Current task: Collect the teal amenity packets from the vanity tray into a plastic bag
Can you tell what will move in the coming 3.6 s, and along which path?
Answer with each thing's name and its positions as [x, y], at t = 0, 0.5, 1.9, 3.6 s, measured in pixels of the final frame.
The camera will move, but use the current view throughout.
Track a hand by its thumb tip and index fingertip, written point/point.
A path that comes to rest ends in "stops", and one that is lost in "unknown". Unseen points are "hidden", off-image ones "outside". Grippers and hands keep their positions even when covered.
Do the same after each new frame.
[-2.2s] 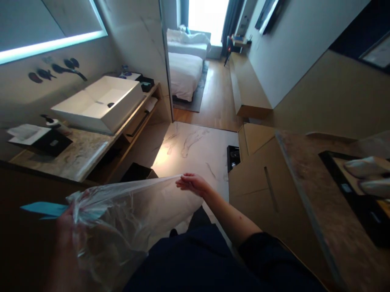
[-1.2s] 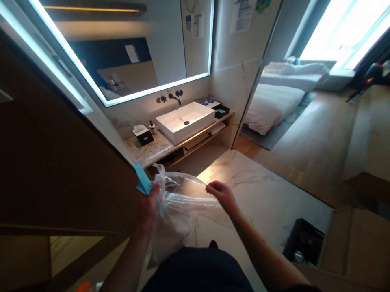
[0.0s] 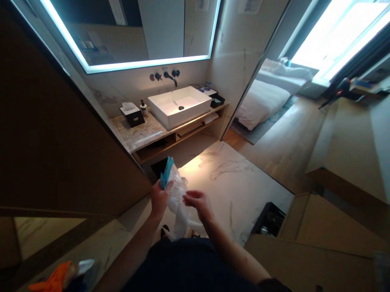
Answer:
clear plastic bag: [178, 199] [186, 203] [214, 180] hidden
bunch of teal amenity packets: [166, 174] [157, 174] [172, 166] hidden
left hand: [172, 182]/[168, 188] [168, 182]/[166, 183] [174, 167]/[172, 169] unknown
right hand: [183, 197]/[185, 194] [188, 198]/[193, 196] [244, 172]/[246, 172] [213, 100]/[212, 100]

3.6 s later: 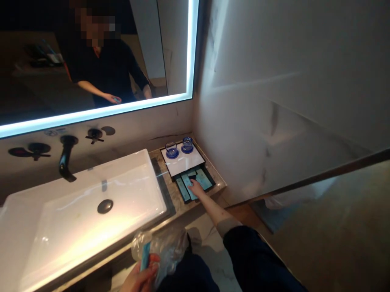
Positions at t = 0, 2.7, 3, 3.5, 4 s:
clear plastic bag: hidden [172, 245] [159, 255] outside outside
black amenity drawer tray: [195, 185] [195, 185] [195, 185] [193, 181] [181, 188]
right hand: [189, 186]/[189, 180] [196, 179]/[194, 176] [162, 268]/[154, 238] [196, 180]/[196, 180] [173, 189]/[176, 181]

